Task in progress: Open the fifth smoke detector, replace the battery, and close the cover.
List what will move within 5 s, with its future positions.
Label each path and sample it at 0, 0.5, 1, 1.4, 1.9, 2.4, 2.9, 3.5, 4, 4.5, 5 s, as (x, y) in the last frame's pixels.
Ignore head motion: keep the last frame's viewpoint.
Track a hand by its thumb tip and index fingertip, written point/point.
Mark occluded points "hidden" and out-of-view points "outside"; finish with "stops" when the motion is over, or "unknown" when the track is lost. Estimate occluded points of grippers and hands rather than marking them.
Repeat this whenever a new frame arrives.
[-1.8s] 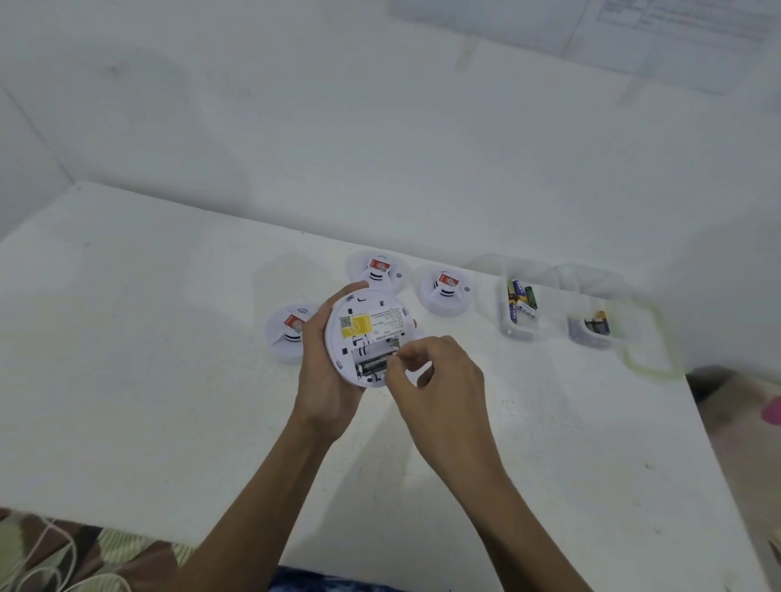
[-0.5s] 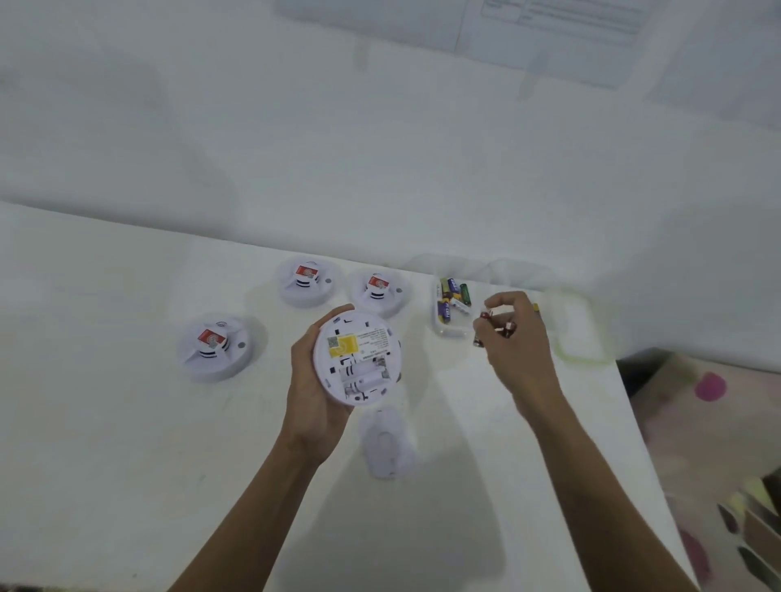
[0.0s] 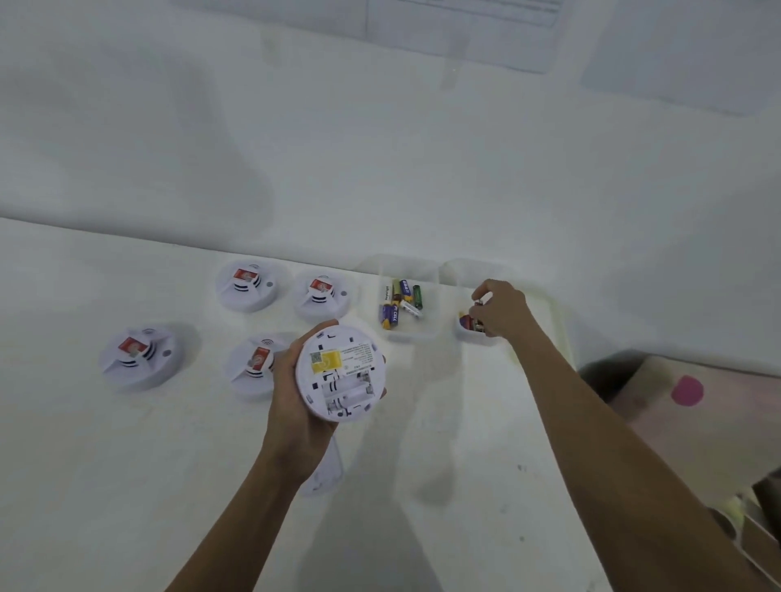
white round smoke detector: (340, 372) (358, 370) (340, 352) (332, 351) (328, 355) (316, 359) (293, 357) (204, 357) (150, 367) stops
blue and yellow battery: hidden hidden hidden hidden hidden hidden (396, 281) (237, 345) (142, 383) (141, 383) (150, 386)
blue and yellow battery: hidden hidden hidden hidden hidden hidden hidden (292, 367) (196, 404) (176, 408) (192, 377)
left hand: (313, 336)/(332, 328) (347, 344)/(356, 326) (313, 320)/(320, 314) (304, 319)/(309, 316) (292, 322)/(309, 315) (270, 343)/(306, 324) (264, 328)/(291, 314) (157, 330)/(216, 309) (108, 337)/(170, 319) (119, 340)/(175, 323) (116, 340)/(169, 312)
right hand: (478, 311)/(475, 303) (478, 304)/(473, 305) (407, 298)/(403, 300) (395, 311)/(397, 302) (406, 293)/(409, 296) (386, 313)/(397, 304) (387, 283)/(387, 281) (243, 349)/(235, 328) (147, 387)/(138, 365) (112, 392)/(135, 375) (131, 391)/(159, 380)

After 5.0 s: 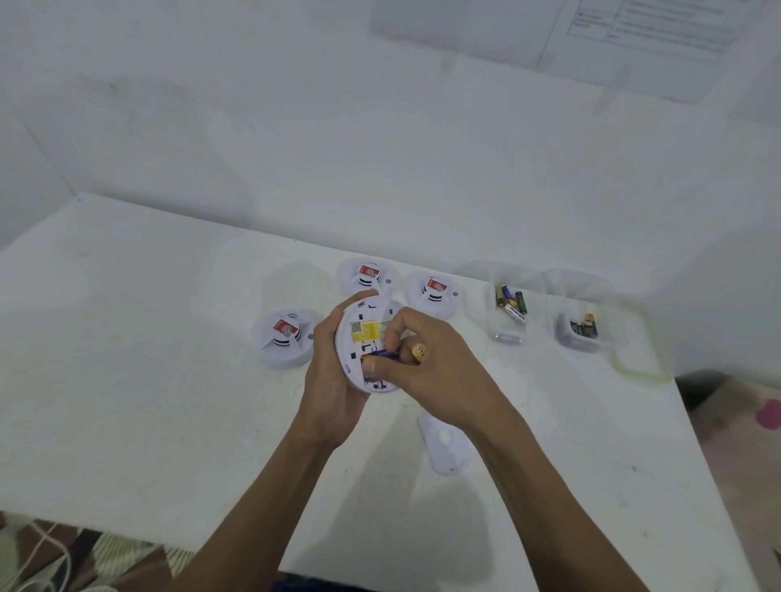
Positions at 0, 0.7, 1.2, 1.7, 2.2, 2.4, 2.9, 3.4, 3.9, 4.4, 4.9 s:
white round smoke detector: (371, 343) (366, 331) (368, 326) (366, 320) (366, 325) (368, 340) (377, 351) (375, 353) (382, 351) (381, 347) (378, 343)
white detector cover plate: (447, 444) (447, 444) (447, 444) (447, 444) (447, 444) (447, 444) (439, 418) (457, 363) (396, 351) (390, 347) (386, 345)
blue and yellow battery: (382, 356) (373, 342) (375, 336) (372, 331) (370, 337) (372, 352) (380, 362) (378, 364) hidden hidden hidden
blue and yellow battery: (417, 352) (404, 326) (392, 341) (375, 344) (373, 350) (374, 364) (382, 374) (380, 377) hidden hidden hidden
left hand: (353, 316)/(372, 297) (330, 309)/(361, 291) (335, 303)/(362, 285) (329, 299)/(366, 280) (330, 298)/(364, 285) (346, 309)/(369, 301) (358, 322)/(381, 309) (355, 332)/(378, 316) (370, 325)/(373, 311) (364, 325)/(377, 311) (374, 316)/(379, 305)
right hand: (365, 360)/(391, 352) (400, 327)/(402, 312) (397, 337)/(409, 331) (380, 345)/(395, 337) (423, 342)/(417, 328) (436, 386)/(454, 369) (428, 430)/(455, 414) (431, 365)/(461, 384) (366, 356)/(405, 320) (363, 358)/(394, 325) (355, 343)/(387, 310)

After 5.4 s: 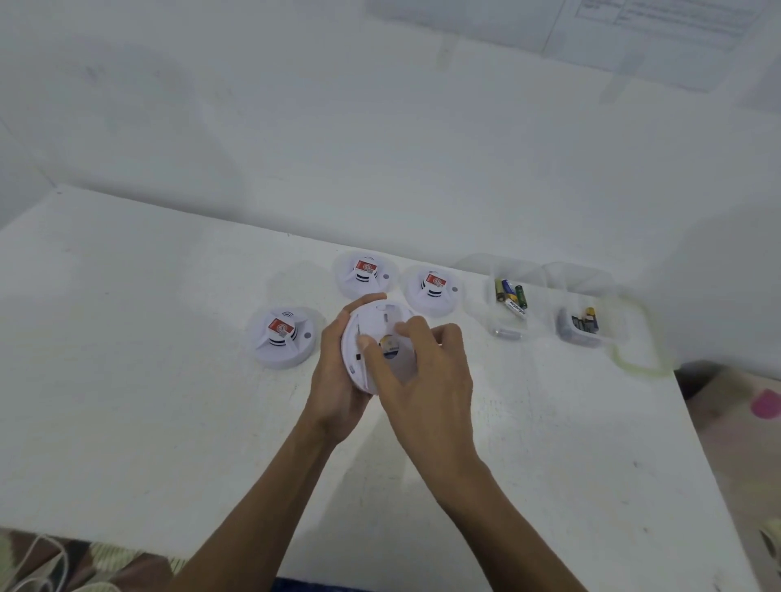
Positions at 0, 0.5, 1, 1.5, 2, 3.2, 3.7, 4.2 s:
white round smoke detector: (381, 347) (396, 350) (407, 354) (407, 363) (409, 367) (393, 356) (288, 286) (250, 261)
left hand: (358, 317)/(377, 301) (387, 309)/(399, 300) (377, 324)/(392, 301) (379, 333)/(393, 310) (378, 338)/(393, 315) (355, 340)/(365, 311) (248, 282)/(248, 272) (220, 259)/(224, 250)
right hand: (363, 338)/(393, 317) (392, 359)/(405, 320) (436, 352)/(426, 320) (441, 360)/(433, 336) (442, 362)/(435, 338) (425, 360)/(425, 339) (317, 282)/(321, 279) (279, 271)/(271, 263)

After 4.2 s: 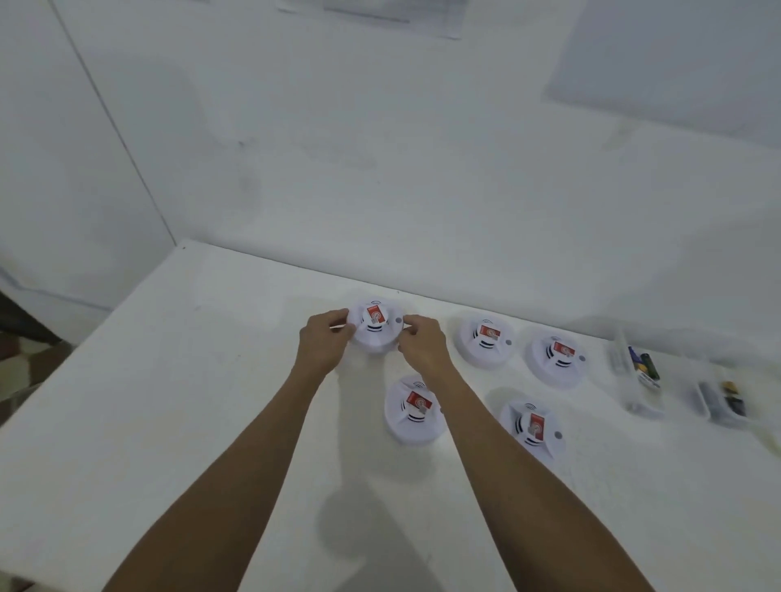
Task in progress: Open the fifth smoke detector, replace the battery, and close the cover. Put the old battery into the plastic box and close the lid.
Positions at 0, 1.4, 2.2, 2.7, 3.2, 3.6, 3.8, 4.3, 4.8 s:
clear plastic box of assorted batteries: (646, 373) (646, 373) (651, 374) (655, 376) (672, 430) (672, 509) (639, 562) (585, 579) (589, 587)
clear lid with green rim: (766, 421) (766, 421) outside outside outside outside (743, 462) (578, 540) (566, 554)
left hand: (353, 326)/(351, 314) (607, 380)/(619, 376) (637, 391)/(617, 368) (638, 391)/(621, 375) (639, 427)/(630, 417) (634, 482)/(635, 474) (616, 517)/(609, 513) (523, 512)/(542, 503) (518, 540)/(520, 524)
right hand: (410, 339)/(396, 327) (704, 396)/(689, 382) outside outside outside outside outside outside/(658, 582) outside

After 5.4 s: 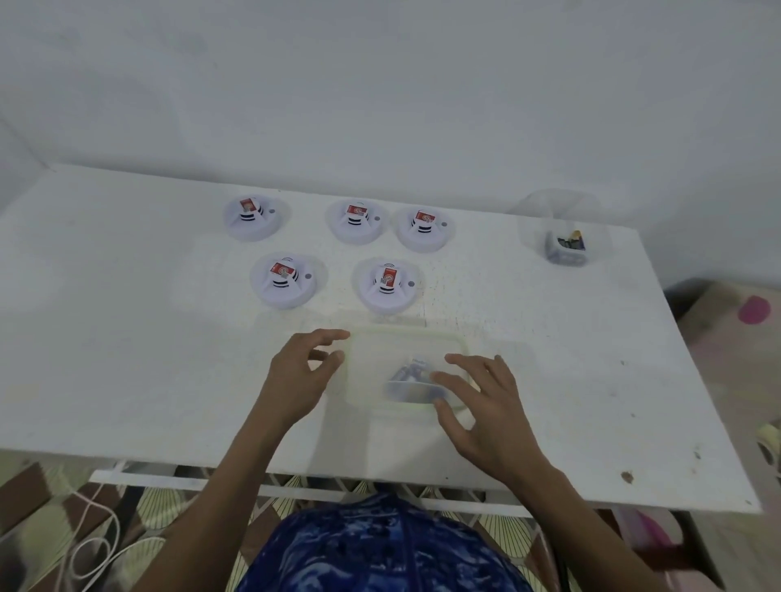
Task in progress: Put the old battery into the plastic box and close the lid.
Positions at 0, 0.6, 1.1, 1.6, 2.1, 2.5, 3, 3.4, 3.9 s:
clear plastic box of assorted batteries: (405, 377) (407, 374) (405, 373) (405, 368) (412, 373) (413, 373) (454, 338) (499, 288) (525, 216)
clear lid with green rim: (405, 369) (407, 366) (406, 364) (405, 360) (412, 367) (414, 366) (457, 329) (508, 276) (536, 201)
left hand: (339, 350)/(350, 333) (358, 352)/(350, 330) (365, 357)/(350, 327) (370, 379)/(357, 304) (376, 350)/(373, 342) (377, 352)/(375, 344) (439, 374)/(431, 319) (489, 327)/(475, 271) (509, 243)/(494, 207)
right hand: (441, 398)/(434, 375) (433, 393)/(435, 368) (433, 389)/(435, 357) (427, 348)/(439, 323) (442, 354)/(448, 357) (442, 353)/(446, 368) (468, 336)/(480, 321) (509, 333)/(514, 269) (530, 246)/(536, 206)

